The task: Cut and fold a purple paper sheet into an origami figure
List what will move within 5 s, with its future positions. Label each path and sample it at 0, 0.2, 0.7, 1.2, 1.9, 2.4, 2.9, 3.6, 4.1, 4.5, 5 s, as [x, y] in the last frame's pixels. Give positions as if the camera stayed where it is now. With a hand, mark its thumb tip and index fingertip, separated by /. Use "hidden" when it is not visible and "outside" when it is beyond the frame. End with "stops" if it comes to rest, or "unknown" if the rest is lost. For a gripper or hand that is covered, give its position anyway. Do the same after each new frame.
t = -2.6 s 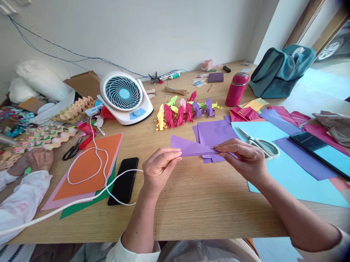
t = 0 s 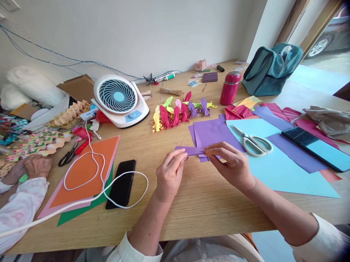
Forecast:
folded purple paper sheet: [192, 151] [190, 149] [192, 152] [193, 151] [194, 153] [196, 148] [193, 152] [196, 148] [194, 168] [189, 162] [187, 162]
left hand: [183, 159]/[189, 155] [183, 159]/[191, 154] [185, 160]/[194, 155] [189, 161]/[197, 157] [184, 159]/[190, 157] [174, 152]/[175, 154] [177, 153]/[177, 156] [208, 177]/[209, 170] [190, 157]/[186, 147] [181, 152]/[178, 147] [178, 151]/[176, 149]
right hand: [211, 154]/[204, 155] [211, 155]/[204, 155] [210, 157]/[202, 157] [207, 159]/[200, 158] [213, 152]/[208, 153] [221, 143]/[220, 144] [216, 143]/[216, 147] [202, 152]/[205, 157] [200, 161]/[194, 153] [206, 152]/[197, 156] [202, 168]/[194, 162]

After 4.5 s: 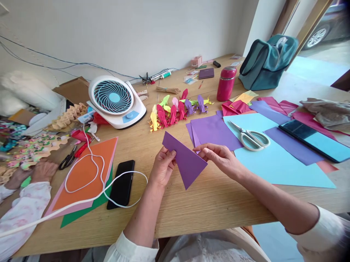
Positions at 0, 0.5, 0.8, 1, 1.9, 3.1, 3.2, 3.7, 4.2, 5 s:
folded purple paper sheet: [186, 160] [184, 160] [184, 161] [183, 159] [182, 173] [187, 155] [186, 156] [190, 157] [190, 165] [193, 161]
left hand: [178, 151]/[175, 145] [174, 149]/[173, 148] [177, 150]/[174, 148] [176, 151]/[173, 144] [194, 159]/[202, 161] [172, 152]/[175, 147] [170, 152]/[173, 146] [170, 153]/[178, 151] [184, 160]/[190, 160] [192, 167]/[192, 164]
right hand: [202, 149]/[194, 153] [198, 165]/[191, 159] [195, 178]/[187, 158] [190, 187]/[185, 154] [199, 151]/[200, 157] [199, 152]/[201, 157] [199, 153]/[201, 158] [204, 146]/[206, 132] [197, 158]/[195, 159] [201, 158]/[200, 160]

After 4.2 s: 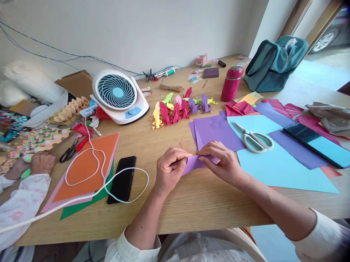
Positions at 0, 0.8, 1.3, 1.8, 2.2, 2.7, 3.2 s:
folded purple paper sheet: [194, 163] [196, 159] [194, 158] [194, 164] [192, 156] [200, 167] [191, 170]
left hand: [187, 158]/[194, 158] [195, 166]/[196, 162] [189, 163]/[193, 165] [190, 166]/[194, 169] [187, 165]/[189, 169] [195, 163]/[192, 155] [196, 162]/[194, 154]
right hand: [200, 157]/[198, 157] [204, 157]/[203, 158] [204, 160]/[202, 162] [201, 163]/[199, 166] [207, 147]/[204, 149] [206, 148]/[200, 147] [202, 151]/[198, 143]

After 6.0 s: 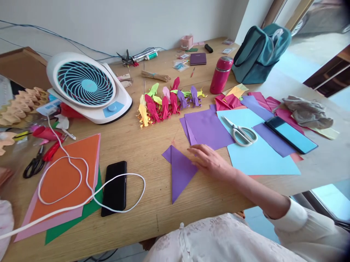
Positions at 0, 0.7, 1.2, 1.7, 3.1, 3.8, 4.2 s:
folded purple paper sheet: [180, 169] [180, 169] [178, 170] [182, 171] [186, 153] [173, 147] [163, 145]
white-handled scissors: [240, 132] [238, 129] [230, 134] [223, 138] [223, 136] [203, 156] [198, 172]
right hand: [196, 160]/[190, 150] [241, 132]/[244, 130] [227, 143]/[230, 144] [226, 146]/[227, 147] [205, 148]/[212, 141] [200, 164]/[198, 163] [199, 176]/[194, 182]

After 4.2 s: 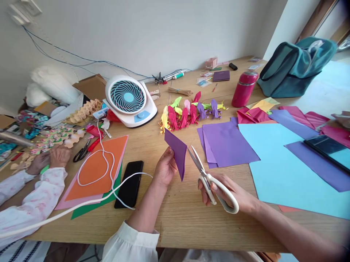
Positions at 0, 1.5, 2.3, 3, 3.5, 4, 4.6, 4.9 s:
white-handled scissors: [209, 180] [202, 190] [207, 182] stops
left hand: [176, 150]/[174, 148] [171, 148]/[172, 146] [181, 155]/[179, 144] [178, 159]/[178, 153] [177, 159]/[178, 153] [176, 159]/[178, 154] [179, 162]/[182, 156] [180, 163]/[183, 156]
right hand: [209, 184]/[204, 192] [201, 195]/[205, 209] [207, 183]/[200, 194] [207, 185]/[201, 196] [206, 186]/[205, 195] stops

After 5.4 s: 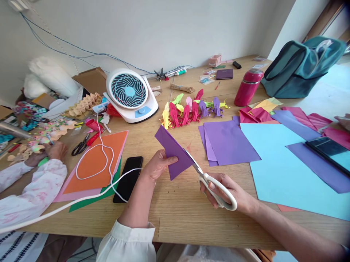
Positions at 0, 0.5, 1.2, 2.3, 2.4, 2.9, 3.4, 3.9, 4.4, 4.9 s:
folded purple paper sheet: [176, 152] [178, 155] [177, 155] [179, 158] [178, 158] [179, 160] [180, 161] [180, 162] [183, 164] [183, 164]
left hand: [180, 160]/[182, 152] [182, 162]/[185, 155] [175, 153]/[178, 150] [178, 156]/[180, 153] [178, 156]/[180, 153] [178, 157]/[179, 155] [180, 159]/[182, 155] [180, 159]/[183, 156] [183, 162]/[185, 158] [184, 163]/[186, 158]

